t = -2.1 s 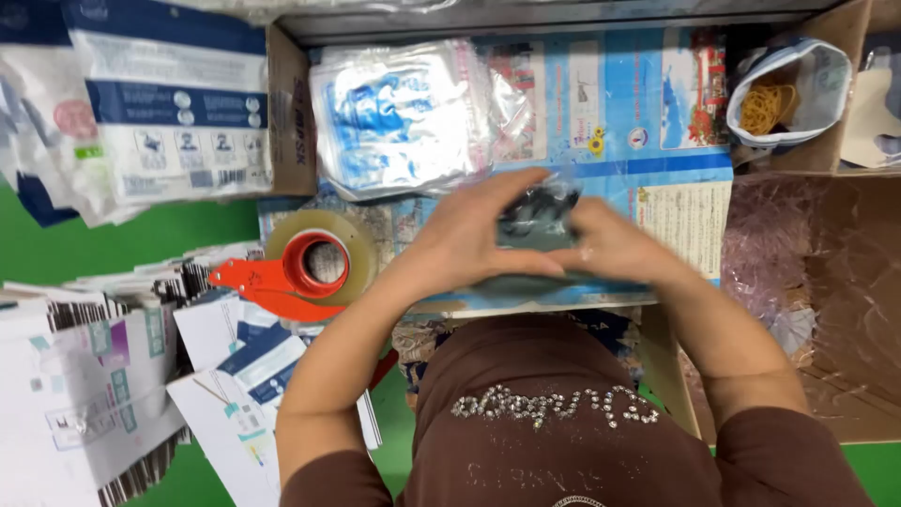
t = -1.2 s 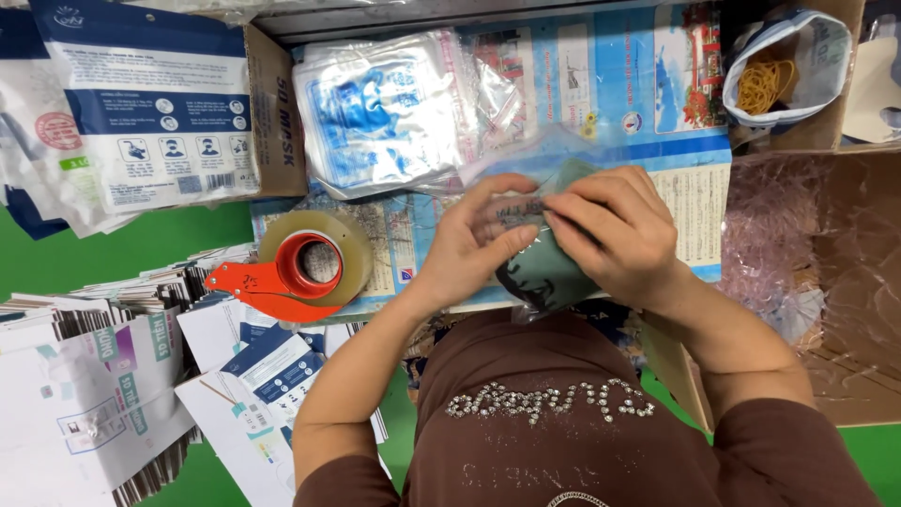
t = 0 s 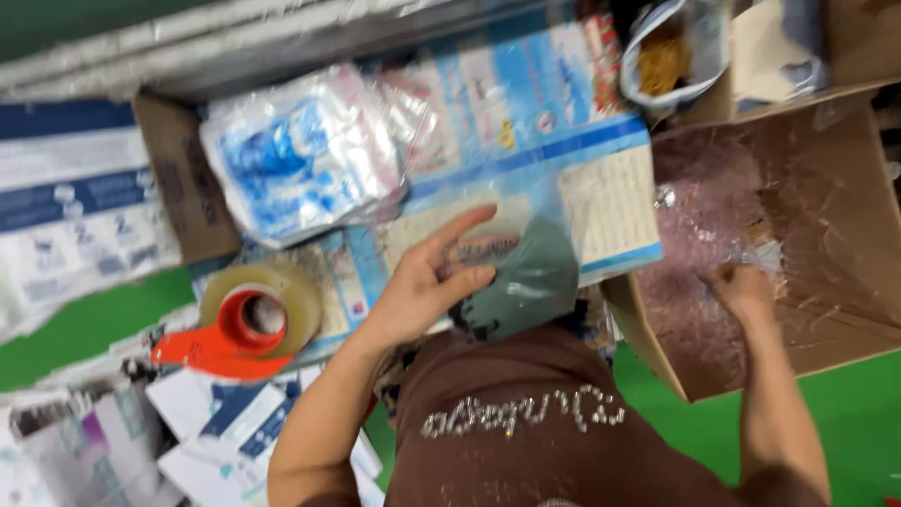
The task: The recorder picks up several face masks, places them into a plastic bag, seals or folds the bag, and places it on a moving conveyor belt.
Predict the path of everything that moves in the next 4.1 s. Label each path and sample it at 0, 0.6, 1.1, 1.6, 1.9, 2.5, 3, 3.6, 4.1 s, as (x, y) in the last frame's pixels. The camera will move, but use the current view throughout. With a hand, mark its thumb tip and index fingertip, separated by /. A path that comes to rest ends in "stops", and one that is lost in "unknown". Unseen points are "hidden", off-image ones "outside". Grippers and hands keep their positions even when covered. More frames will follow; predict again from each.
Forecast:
clear plastic bag of green face masks: (518, 270) (560, 322) (541, 289) outside outside outside outside outside hidden
left hand: (487, 270)/(492, 204) (477, 284)/(500, 272) (471, 298)/(466, 293) (273, 76)/(224, 49) (532, 200)/(541, 186) (541, 217)/(547, 207) stops
right hand: (699, 276)/(715, 282) (587, 258)/(582, 241) (583, 260)/(583, 236) (596, 165)/(592, 149) (572, 165)/(575, 149) (566, 176)/(568, 163) (566, 172)/(571, 159) (558, 175)/(562, 160) outside

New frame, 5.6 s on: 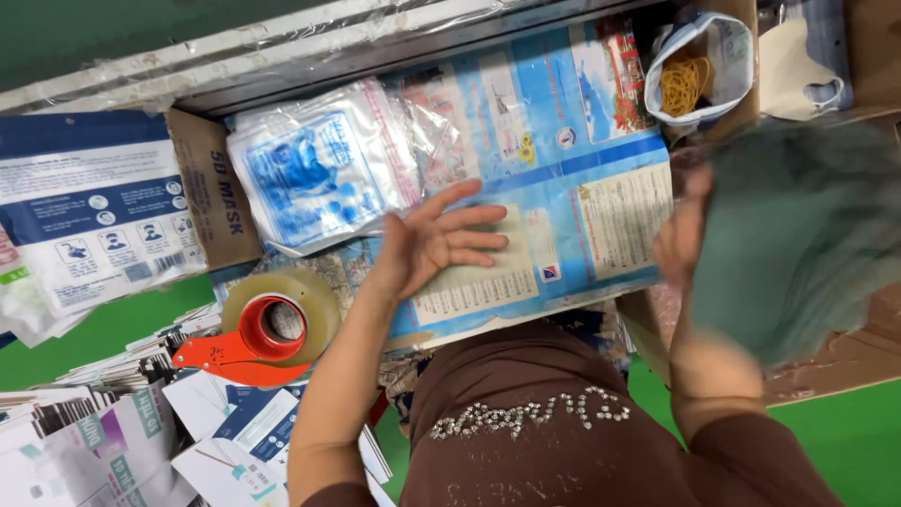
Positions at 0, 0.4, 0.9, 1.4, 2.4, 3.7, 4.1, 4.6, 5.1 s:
stack of green face masks: (788, 239) (518, 216) (526, 241) (526, 263) (394, 130) (440, 258) (435, 265) (457, 290) (479, 304)
clear plastic bag: hidden hidden hidden hidden (304, 142) (463, 238) (474, 250) (479, 259) (497, 282)
left hand: (442, 231)/(479, 174) (500, 246)/(500, 213) (508, 245)/(506, 211) (517, 266)/(537, 239) (322, 152)/(317, 145) (472, 242)/(462, 218) (476, 289)/(452, 192) (466, 256)/(474, 242) (479, 265)/(462, 199)
right hand: (575, 249)/(560, 190) (537, 243)/(550, 182) (527, 225)/(526, 202) (535, 234)/(524, 201) (415, 162)/(419, 127) (489, 237)/(483, 220) (514, 215)/(520, 205) (498, 241)/(495, 233) (473, 213)/(462, 189)

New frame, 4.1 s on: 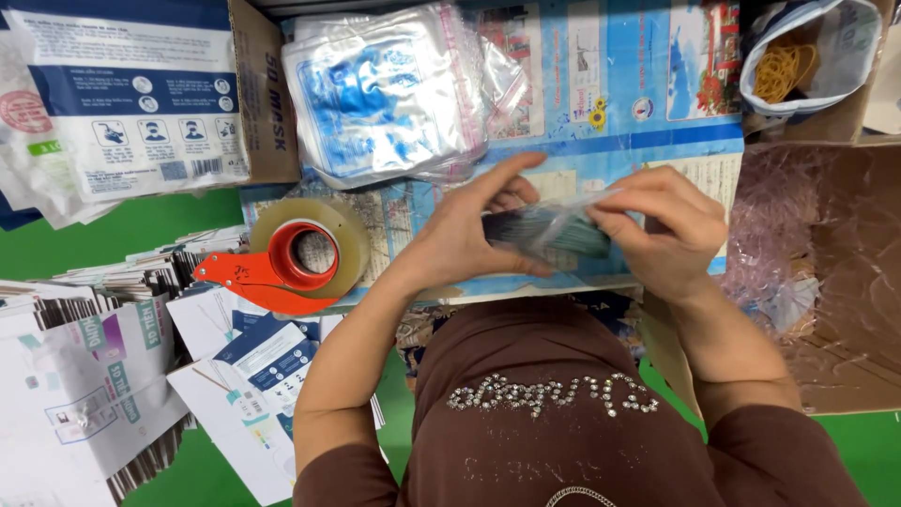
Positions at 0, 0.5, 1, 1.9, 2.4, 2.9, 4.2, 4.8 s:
stack of green face masks: (549, 232) (551, 263) (568, 283) (589, 261) (623, 293) (612, 320) outside outside
clear plastic bag: (549, 228) (552, 239) (566, 265) (593, 244) (622, 277) (610, 317) outside outside
left hand: (546, 269)/(540, 164) (532, 234)/(541, 222) (549, 245)/(545, 174) (565, 218)/(578, 189) (576, 234)/(597, 212) (508, 265)/(522, 274) (574, 189)/(579, 176) (572, 196)/(578, 186)
right hand: (595, 200)/(607, 190) (579, 224)/(583, 214) (565, 189)/(567, 161) (697, 270)/(696, 269) (659, 275)/(650, 232) (668, 280)/(650, 277) (595, 155)/(599, 144) outside

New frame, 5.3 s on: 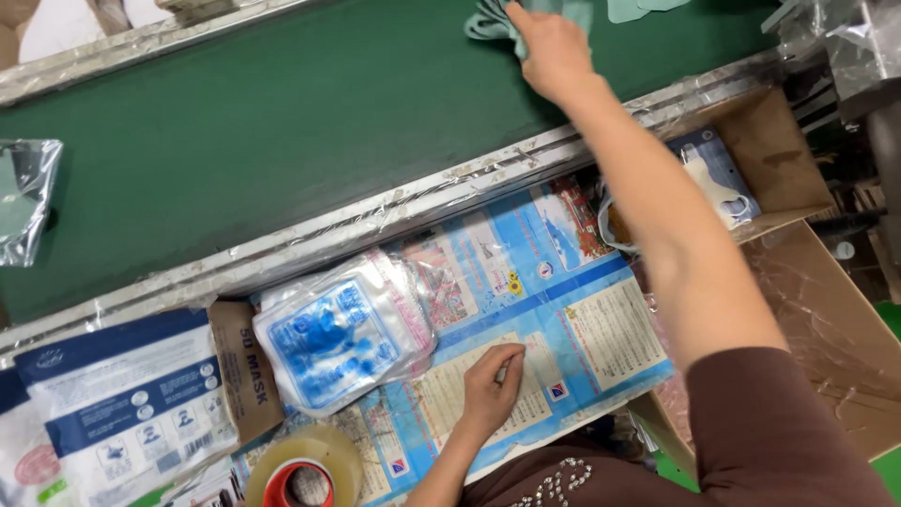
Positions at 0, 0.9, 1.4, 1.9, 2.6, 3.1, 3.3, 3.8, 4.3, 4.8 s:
stack of green face masks: (535, 21) (494, 354) (670, 337) (516, 361) (527, 392) (546, 420) (534, 428) (403, 287) (443, 321) (463, 394)
clear plastic bag: hidden hidden hidden hidden hidden hidden hidden (323, 333) (325, 354) (415, 419)
left hand: (520, 355)/(521, 348) (493, 395)/(458, 331) (418, 391)/(487, 375) (502, 391)/(497, 365) (524, 404)/(518, 370) (530, 400)/(530, 366) (522, 411)/(524, 384) (363, 319)/(355, 315) (382, 377)/(377, 371) (433, 421)/(416, 396)
right hand: (536, 53)/(512, 12) (515, 390)/(509, 333) (588, 374)/(584, 350) (540, 387)/(532, 344) (527, 366)/(521, 348) (526, 385)/(509, 342) (526, 397)/(495, 357) (401, 315)/(399, 293) (441, 346)/(443, 322) (473, 425)/(460, 403)

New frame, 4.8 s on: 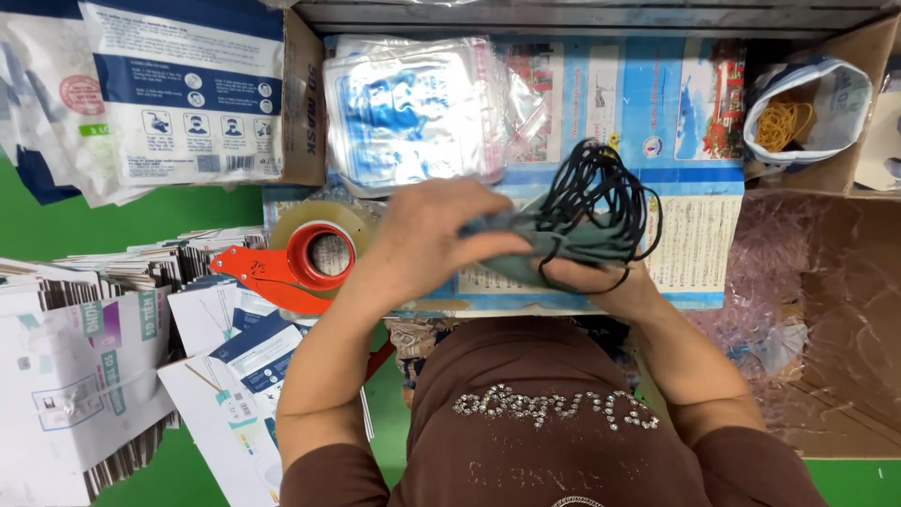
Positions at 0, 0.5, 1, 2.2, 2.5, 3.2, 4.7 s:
stack of green face masks: (560, 237) (560, 266) (555, 252) (590, 294) (595, 290) (589, 303) (616, 293)
clear plastic bag: (500, 239) (558, 260) (560, 237) (593, 273) (596, 271) (587, 283) (614, 290)
left hand: (523, 250)/(508, 217) (567, 272)/(562, 216) (552, 238)/(543, 233) (590, 262)/(598, 237) (617, 255)/(625, 244) (617, 264)/(623, 256) (547, 261)/(544, 249)
right hand: (544, 272)/(543, 245) (581, 276)/(570, 254) (619, 244)/(656, 178) outside (707, 330)/(701, 321) (778, 302)/(785, 285) (706, 237)/(721, 219)

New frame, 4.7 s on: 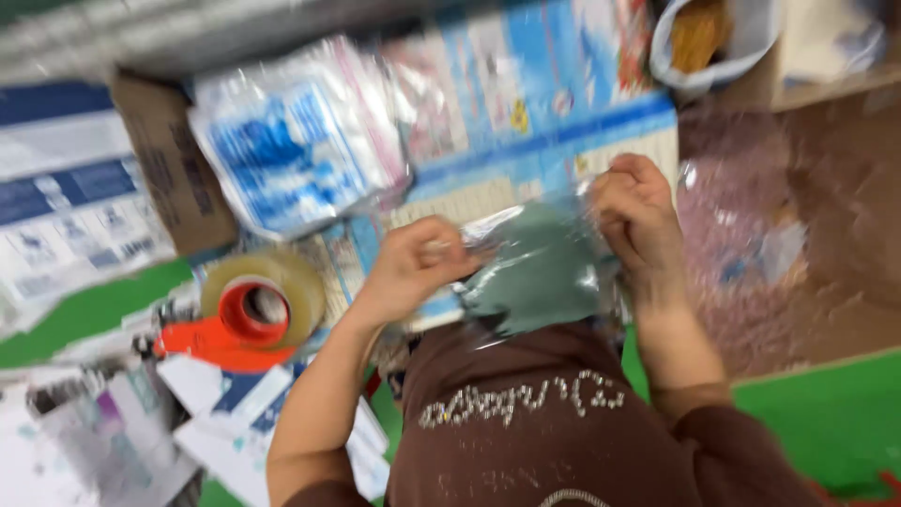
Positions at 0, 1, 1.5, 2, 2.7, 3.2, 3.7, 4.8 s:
stack of green face masks: (541, 270) outside hidden hidden hidden hidden hidden hidden
clear plastic bag: (538, 268) outside hidden hidden hidden hidden hidden hidden
stack of green face masks: hidden hidden (477, 144) (682, 182) (489, 213) (492, 236) (500, 249) (395, 100)
left hand: (455, 262)/(447, 251) (505, 222)/(511, 210) (469, 178)/(439, 125) (379, 224)/(422, 151) (479, 246)/(463, 193) (474, 223)/(478, 186) (489, 240)/(494, 216) (317, 120)/(308, 118)

